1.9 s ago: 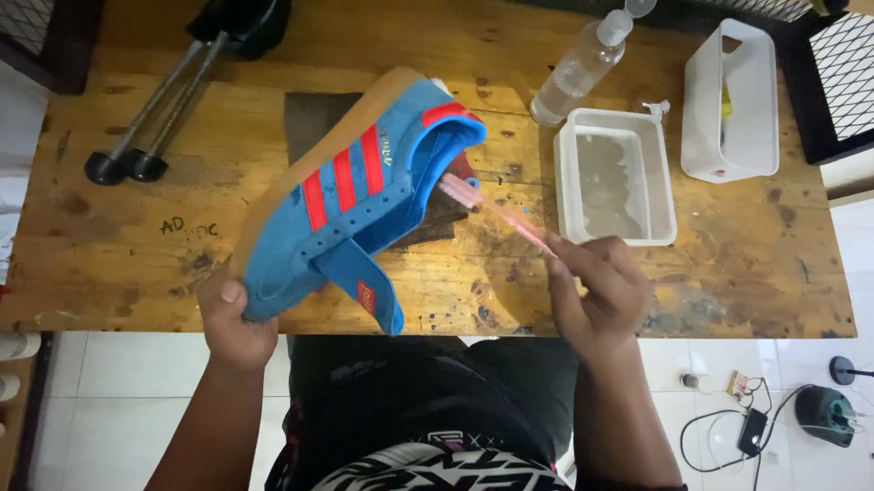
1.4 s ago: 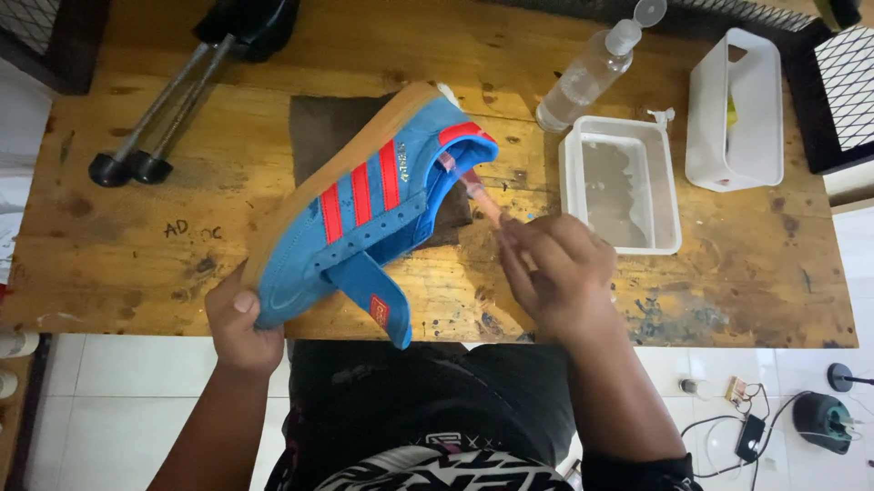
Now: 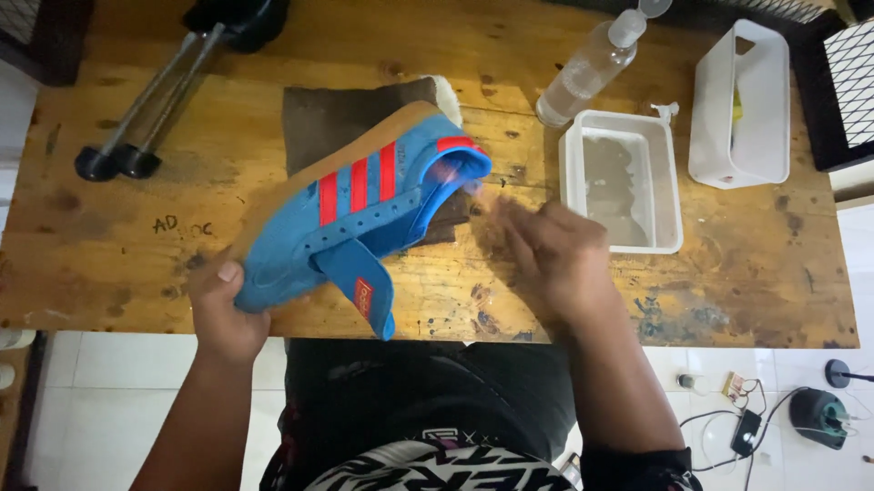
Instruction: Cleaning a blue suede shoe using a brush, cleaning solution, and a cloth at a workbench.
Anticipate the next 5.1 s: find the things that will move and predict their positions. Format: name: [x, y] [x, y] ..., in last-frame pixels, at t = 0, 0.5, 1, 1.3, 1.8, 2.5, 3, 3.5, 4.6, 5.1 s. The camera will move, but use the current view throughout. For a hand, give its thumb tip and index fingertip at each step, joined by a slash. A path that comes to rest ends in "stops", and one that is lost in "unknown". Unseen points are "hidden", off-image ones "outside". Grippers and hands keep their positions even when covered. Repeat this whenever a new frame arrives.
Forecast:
pink toothbrush: [494, 205] [483, 213] [469, 234] [603, 219] [650, 211] [473, 211] [472, 228] [482, 212] [465, 238] [476, 220]
left hand: [237, 266]/[263, 270] [224, 256]/[250, 268] [227, 247]/[253, 267] [230, 248]/[258, 257] [229, 251]/[253, 283] [244, 254]/[260, 277] [246, 256]/[270, 268] [244, 259]/[266, 271] stops
right hand: [506, 226]/[495, 214] [500, 249]/[489, 238] [497, 253]/[481, 238] [634, 253]/[629, 251] [672, 245]/[675, 233] [497, 237]/[483, 224] [501, 243]/[495, 239] [506, 260]/[498, 269] [508, 256]/[509, 272] [499, 251]/[487, 249]

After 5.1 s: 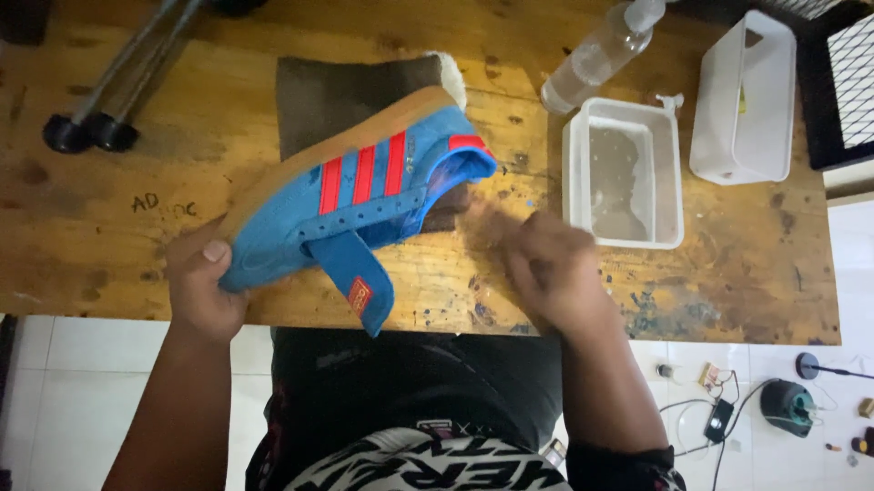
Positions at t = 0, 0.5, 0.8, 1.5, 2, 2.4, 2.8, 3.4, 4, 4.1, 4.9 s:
pink toothbrush: [481, 210] [502, 187] [478, 211] [481, 211] [651, 210] [619, 214] [489, 193] [484, 187] [485, 196] [461, 229] [470, 228]
left hand: [226, 243]/[238, 266] [226, 242]/[235, 268] [227, 244]/[233, 273] [225, 242]/[225, 275] [219, 239]/[216, 267] [216, 234]/[233, 265] [228, 238]/[238, 267] [228, 225]/[247, 253] [236, 236]/[252, 262] [232, 233]/[255, 259] [229, 228]/[257, 241]
right hand: [504, 243]/[492, 240] [513, 228]/[499, 218] [519, 226]/[500, 217] [521, 226]/[502, 213] [677, 239]/[676, 224] [644, 246]/[645, 236] [513, 217]/[496, 202] [511, 239]/[506, 246] [509, 252]/[506, 257] [512, 250]/[511, 259] [508, 243]/[509, 254]

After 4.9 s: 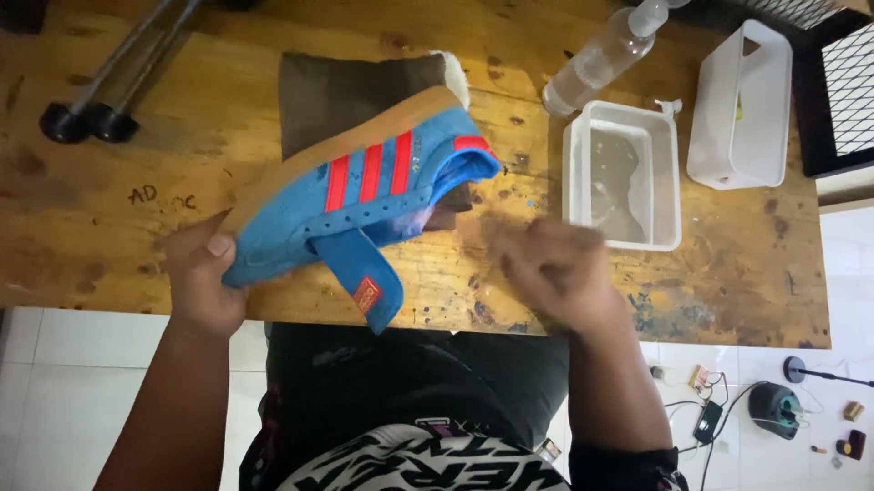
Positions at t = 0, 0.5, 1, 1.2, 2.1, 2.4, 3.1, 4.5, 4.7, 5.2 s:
blue suede shoe with red stripes: [363, 190] [361, 185] [362, 191] [363, 189] [356, 183] [359, 189] [338, 174] [253, 134] [254, 132] [226, 121]
pink toothbrush: [472, 228] [499, 187] [488, 199] [491, 195] [487, 196] [454, 240] [581, 166] [495, 126] stops
brown cloth: [361, 105] [361, 105] [361, 105] [361, 105] [361, 105] [361, 105] hidden [383, 155] [381, 153] [377, 150]
left hand: [229, 224]/[258, 237] [226, 238]/[243, 262] [235, 234]/[252, 260] [234, 228]/[248, 258] [217, 234]/[225, 259] [222, 229]/[230, 260] [191, 230]/[240, 207] [111, 243]/[188, 212] [112, 242]/[186, 206] [103, 248]/[178, 194]
right hand: [511, 243]/[511, 254] [501, 231]/[504, 241] [516, 220]/[509, 203] [516, 216]/[508, 205] [504, 243]/[508, 261] [504, 249]/[514, 270] [609, 216]/[595, 186] [432, 164]/[456, 150] [437, 163]/[457, 143] [441, 160]/[454, 135]

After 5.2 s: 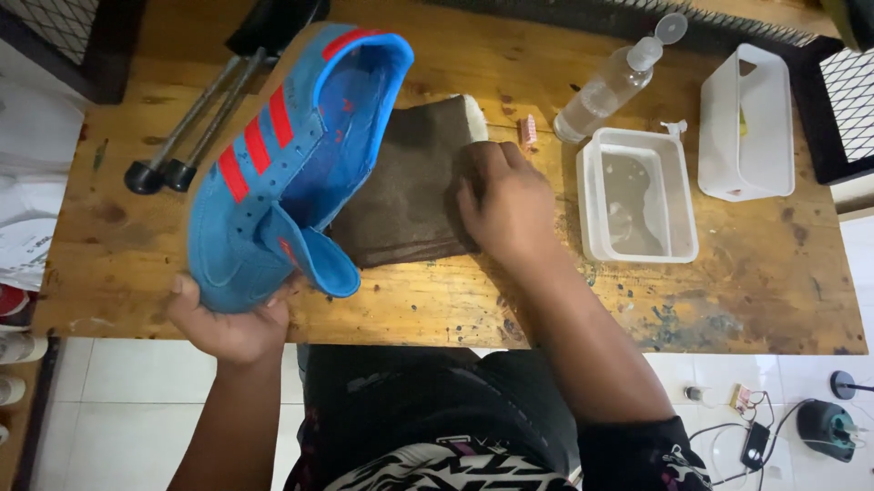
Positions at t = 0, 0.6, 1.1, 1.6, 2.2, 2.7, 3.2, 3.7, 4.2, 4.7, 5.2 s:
blue suede shoe with red stripes: [287, 166] [266, 163] [267, 160] [262, 159] [267, 158] [277, 159] [281, 161] [294, 164] [337, 181] [367, 256] [364, 267]
brown cloth: [412, 183] [402, 185] [402, 188] [400, 220] [394, 227] [406, 229] [426, 218] [493, 214] [570, 208] [494, 212] [508, 221]
left hand: [192, 278]/[246, 231] [174, 289]/[228, 220] [168, 283]/[217, 245] [164, 281]/[214, 235] [166, 279]/[218, 231] [174, 276]/[227, 228] [177, 273]/[233, 226] [183, 273]/[250, 228] [229, 279]/[240, 269] [232, 325]/[261, 311] [242, 344]/[296, 338]
right hand: [467, 188]/[478, 165] [429, 147]/[426, 112] [425, 146]/[415, 119] [440, 236]/[438, 230] [440, 241]/[434, 237] [447, 237]/[428, 186] [490, 216]/[485, 142] [529, 215]/[552, 139] [621, 200]/[655, 185] [452, 238]/[444, 229] [434, 254]/[436, 220]

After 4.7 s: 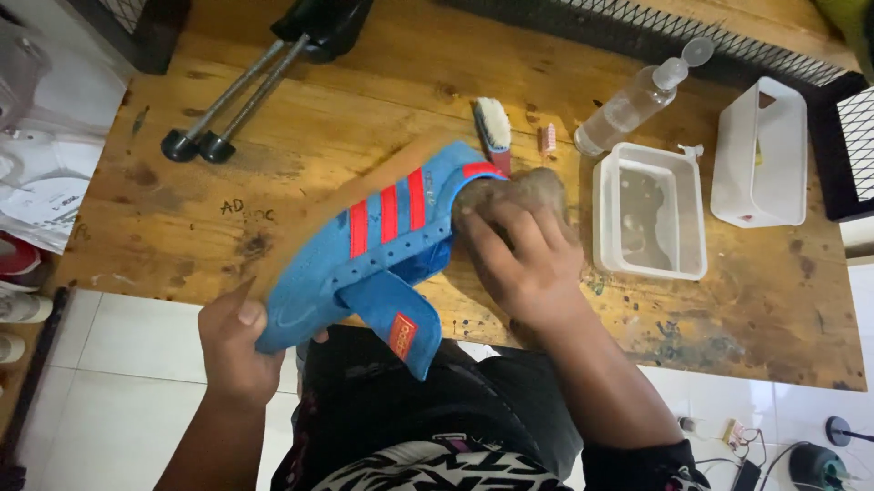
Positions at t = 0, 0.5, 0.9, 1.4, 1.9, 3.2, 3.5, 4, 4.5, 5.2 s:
blue suede shoe with red stripes: [385, 241] [383, 250] [400, 259] [405, 296] [391, 280] [381, 303] [372, 300] [386, 298] [379, 295] [359, 286]
brown cloth: [519, 202] [527, 215] [566, 211] [569, 208] [544, 239] [535, 247] [493, 278] [539, 239] [477, 321] [497, 224]
left hand: [252, 292]/[279, 283] [262, 309]/[310, 312] [259, 340]/[326, 268] [379, 273]/[410, 278] [363, 229]/[400, 228] [372, 254]/[391, 219] [363, 256]/[385, 216] [376, 261]/[399, 215] [367, 240]/[383, 233] [323, 232]/[346, 210]
right hand: [472, 229]/[466, 219] [450, 245]/[456, 211] [519, 225]/[521, 197] [498, 232]/[496, 229] [530, 256]/[530, 229] [438, 267]/[449, 263] [452, 303]/[442, 292] [459, 248]/[452, 245] [481, 330]/[449, 321] [498, 182]/[507, 174]

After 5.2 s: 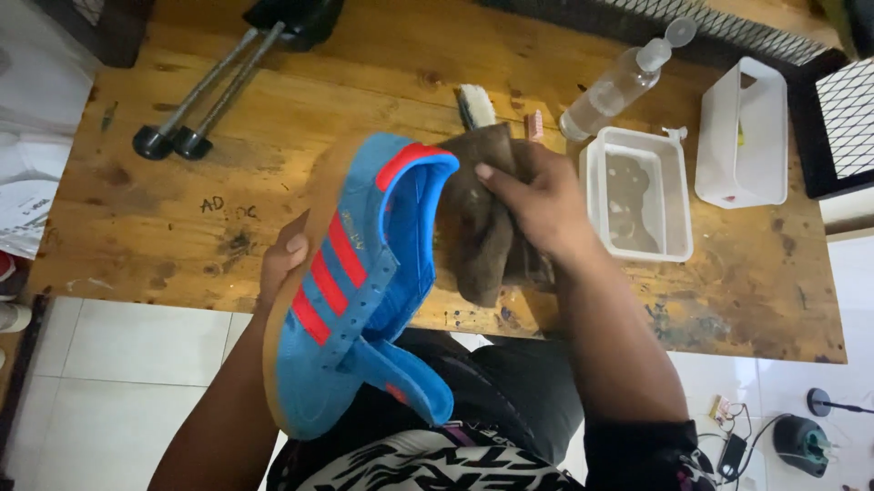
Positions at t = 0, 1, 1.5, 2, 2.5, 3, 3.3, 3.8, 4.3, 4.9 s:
blue suede shoe with red stripes: [350, 284] [354, 283] [363, 286] [359, 288] [372, 288] [383, 287] [380, 289] [376, 287] [368, 291] [369, 292]
pink toothbrush: [535, 131] [522, 162] [638, 193] [664, 227] [711, 226] [509, 269] [497, 275] [485, 264] [476, 304] [671, 219]
brown cloth: [486, 215] [459, 247] stops
left hand: [309, 230]/[332, 207] [313, 231]/[338, 227] [338, 234]/[346, 220] [334, 236]/[354, 216] [343, 239]/[360, 209] [366, 233]/[389, 216] [370, 229]/[391, 232] [374, 245]/[387, 227] [366, 232]/[390, 229] [356, 236]/[378, 217]
right hand: [485, 174]/[495, 165] [542, 185]/[544, 179] [654, 220]/[651, 190] [686, 249]/[672, 229] [725, 256]/[717, 231] [536, 271]/[524, 258] [520, 271]/[495, 258] [505, 304]/[496, 295] [498, 306]/[485, 291] [689, 241]/[682, 222]

